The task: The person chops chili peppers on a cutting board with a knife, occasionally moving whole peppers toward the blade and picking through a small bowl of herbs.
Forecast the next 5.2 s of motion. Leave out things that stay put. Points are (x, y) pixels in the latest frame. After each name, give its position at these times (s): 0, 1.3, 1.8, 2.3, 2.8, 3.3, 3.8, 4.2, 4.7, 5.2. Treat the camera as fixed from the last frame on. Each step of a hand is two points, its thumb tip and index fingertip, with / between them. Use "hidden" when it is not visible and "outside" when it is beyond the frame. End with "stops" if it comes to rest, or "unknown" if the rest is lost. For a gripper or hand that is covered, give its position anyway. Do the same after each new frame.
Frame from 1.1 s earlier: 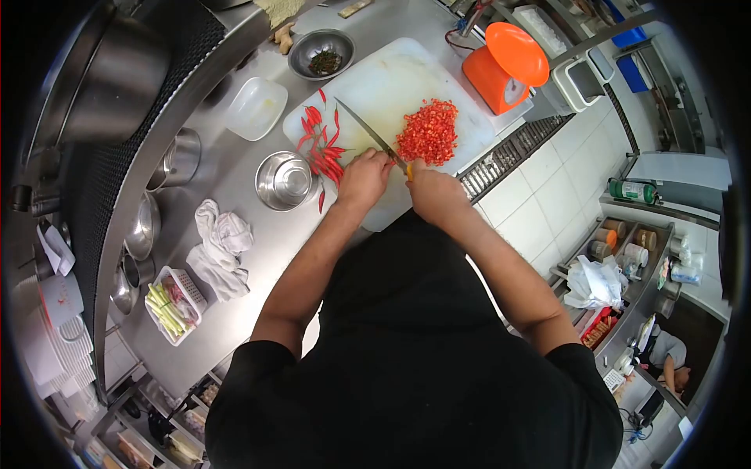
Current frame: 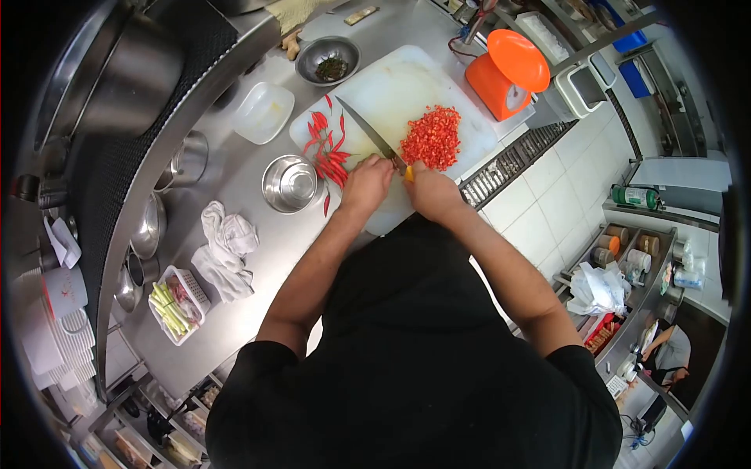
kitchen knife with yellow handle: (377, 140) (403, 136) (397, 135) (392, 134) (392, 135) (386, 132) (387, 135) (386, 137) (383, 136) (379, 134)
red chili pepper: (343, 123) hidden (394, 169) (400, 166) (400, 165) (400, 164) (401, 165) (401, 164) (400, 164) hidden
left hand: (390, 171)/(388, 169) (354, 112)/(348, 105) (390, 174)/(387, 168) (396, 172)/(394, 169) stops
right hand: (408, 184)/(420, 176) (428, 182)/(443, 176) (425, 185)/(437, 179) (423, 182)/(432, 175) (421, 182)/(431, 175) (420, 180)/(427, 173) (419, 180)/(429, 174) (421, 185)/(428, 177) (413, 186)/(426, 179) (412, 184)/(422, 177)

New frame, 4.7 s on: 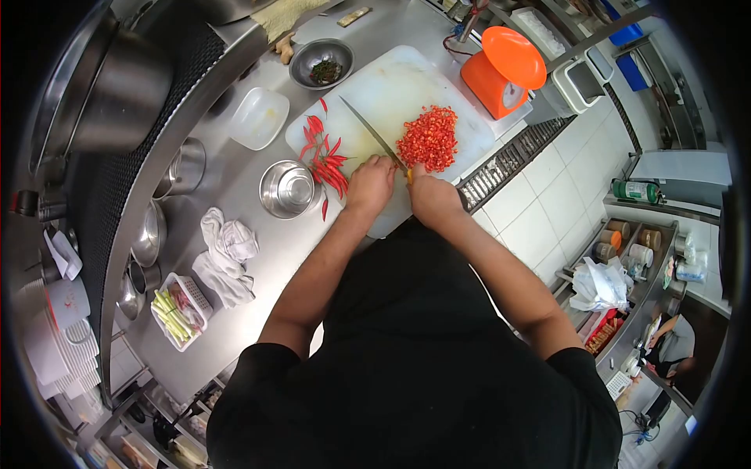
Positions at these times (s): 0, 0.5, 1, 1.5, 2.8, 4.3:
kitchen knife with yellow handle: (379, 138) (375, 137) (376, 136) (392, 147) (400, 140) (382, 137)
red chili pepper: (324, 104) (324, 104) (324, 104) (324, 104) (395, 157) (393, 165)
left hand: (391, 169)/(388, 169) (391, 170)/(388, 168) (389, 169)/(388, 167) (348, 118)/(346, 114) (391, 162)/(387, 160) (385, 169)/(383, 169)
right hand: (411, 189)/(423, 181) (409, 186)/(419, 178) (409, 184)/(419, 176) (424, 193)/(437, 183) (430, 186)/(443, 175) (417, 182)/(428, 175)

